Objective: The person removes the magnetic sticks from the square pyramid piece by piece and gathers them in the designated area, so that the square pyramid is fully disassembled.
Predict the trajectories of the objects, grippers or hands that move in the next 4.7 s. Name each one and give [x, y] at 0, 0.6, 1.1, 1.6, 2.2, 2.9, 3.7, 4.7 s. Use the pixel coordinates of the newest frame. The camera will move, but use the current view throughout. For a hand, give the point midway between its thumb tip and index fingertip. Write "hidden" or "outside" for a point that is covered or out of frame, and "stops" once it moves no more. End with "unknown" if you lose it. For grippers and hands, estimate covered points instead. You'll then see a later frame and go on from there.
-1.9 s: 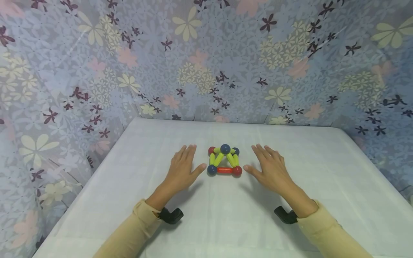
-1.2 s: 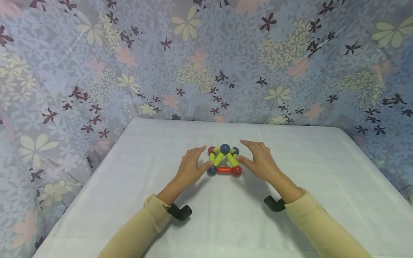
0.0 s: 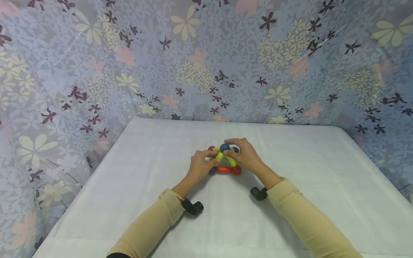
magnetic stick-and-ball pyramid structure: [225, 161] [226, 163] [230, 175] [232, 183] stops
blue magnetic ball: [225, 148] [226, 150] [230, 162] [232, 170] stops
lime green magnetic stick: [217, 149] [218, 151] [222, 163] [223, 170] [225, 169] [225, 169] [224, 169] [222, 174]
lime green magnetic stick: [219, 158] [220, 159] [224, 173] [225, 180] [219, 180] [217, 184] [219, 184] [235, 191]
left hand: [224, 156] [226, 159] [230, 172] [231, 180] [225, 181] [218, 168] [231, 168] [230, 174]
right hand: [229, 147] [229, 149] [234, 162] [236, 169] stops

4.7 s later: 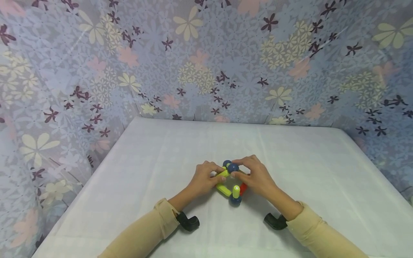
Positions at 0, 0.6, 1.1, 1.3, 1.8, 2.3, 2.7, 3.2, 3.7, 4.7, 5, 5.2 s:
magnetic stick-and-ball pyramid structure: [232, 183] [231, 182] [235, 183] [236, 184] [236, 184] [236, 185] [230, 187] [228, 186] [229, 183] [224, 182] [214, 180] [207, 178]
blue magnetic ball: [233, 168] [237, 167] [240, 161] [241, 159] [241, 159] [239, 159] [230, 161] [233, 158] [251, 156] [261, 170] [252, 169] [246, 169]
lime green magnetic stick: hidden [230, 166] [232, 165] [233, 166] [233, 166] [231, 165] [222, 168] [218, 168] [213, 162] [209, 161] [200, 158] [194, 157]
lime green magnetic stick: [223, 174] [214, 173] [217, 181] [220, 185] [221, 186] [221, 187] [216, 192] [214, 191] [213, 186] [208, 185] [195, 182] [188, 180]
lime green magnetic stick: [236, 191] [237, 192] [247, 194] [252, 194] [253, 195] [252, 194] [247, 194] [246, 193] [244, 190] [239, 189] [225, 187] [218, 185]
left hand: [231, 175] [221, 173] [224, 181] [227, 186] [224, 167] [237, 165] [228, 168] [224, 167] [219, 162] [215, 161] [205, 157] [200, 149]
right hand: [236, 168] [240, 166] [244, 159] [245, 158] [244, 157] [242, 158] [233, 159] [236, 157] [255, 155] [265, 169] [256, 169] [250, 169]

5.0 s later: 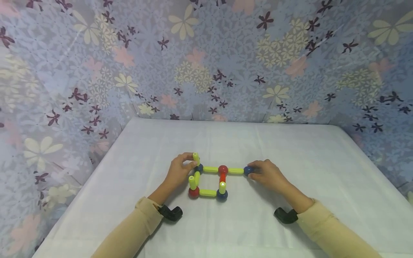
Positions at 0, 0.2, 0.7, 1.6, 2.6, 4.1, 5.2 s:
magnetic stick-and-ball pyramid structure: [210, 181] [203, 180] [202, 182] [200, 181] stops
blue magnetic ball: [249, 171] [242, 170] [239, 171] [239, 171] [254, 168] [252, 137] [254, 138]
lime green magnetic stick: [197, 159] [191, 158] stops
lime green magnetic stick: [192, 183] [185, 181] [184, 181] stops
lime green magnetic stick: [222, 188] [215, 187] [210, 187] stops
left hand: [202, 158] [196, 150] [226, 146] [230, 170] [231, 169] [227, 156] [194, 153]
right hand: [253, 170] [247, 170] [244, 170] [244, 170] [259, 167] [258, 134] [209, 168]

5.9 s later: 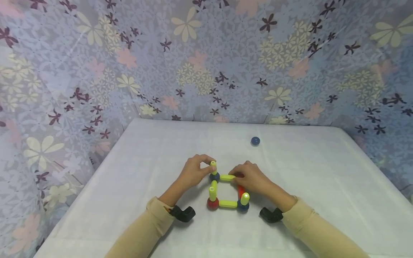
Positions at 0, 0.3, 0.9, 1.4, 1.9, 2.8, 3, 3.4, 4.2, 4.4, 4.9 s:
magnetic stick-and-ball pyramid structure: [228, 191] [235, 192] [234, 192] [238, 194] stops
lime green magnetic stick: [214, 168] [221, 169] [209, 174] [211, 178] [212, 179] [211, 147] [211, 144] stops
lime green magnetic stick: [212, 193] [220, 195] [220, 195] [224, 197] [224, 199] [224, 200] [224, 200] [224, 199] [225, 200] [225, 200] [223, 195]
lime green magnetic stick: [245, 199] [253, 201] [252, 201] [257, 203] [257, 206] stops
left hand: [220, 164] [227, 165] [212, 172] [214, 177] [216, 178] [216, 147] [215, 144] [214, 142] [229, 194] [232, 199] [230, 196]

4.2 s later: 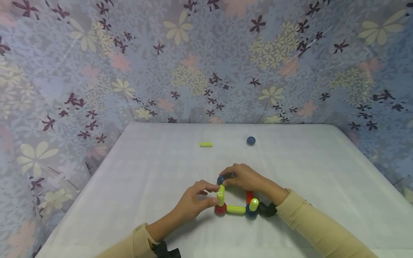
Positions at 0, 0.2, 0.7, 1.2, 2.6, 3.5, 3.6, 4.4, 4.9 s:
lime green magnetic stick: [221, 199] [221, 199] [218, 194] [213, 175] [216, 169] [213, 177] [213, 177] [204, 166] [206, 148]
lime green magnetic stick: [254, 204] [254, 205] [250, 204] [228, 201] [220, 194] [226, 196] stops
left hand: [224, 192] [228, 198] [225, 195] [220, 175] [222, 166] [217, 176] [217, 176] [210, 165] [210, 147]
right hand: [226, 180] [226, 180] [227, 177] [243, 175] [238, 179] [230, 178] stops

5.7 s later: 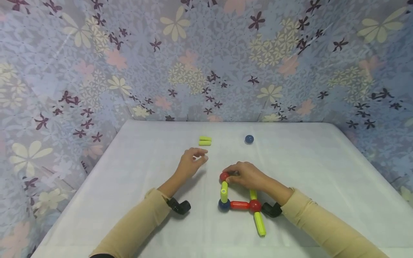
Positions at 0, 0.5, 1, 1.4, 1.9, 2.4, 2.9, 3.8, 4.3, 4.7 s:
magnetic stick-and-ball pyramid structure: [239, 193] [239, 193] [237, 194] [231, 190] [232, 191] [233, 191] [239, 192] stops
lime green magnetic stick: [224, 196] [223, 195] [219, 189] [214, 170] [215, 169] [217, 169] [212, 176] [213, 176] [204, 164] [204, 150]
left hand: [212, 154] [231, 195] [226, 190] [220, 171] [222, 168] [224, 169] [217, 176] [218, 177] [210, 164] [210, 149]
right hand: [229, 177] [228, 177] [232, 175] [248, 177] [238, 175] [237, 177] [243, 178] [229, 177] stops

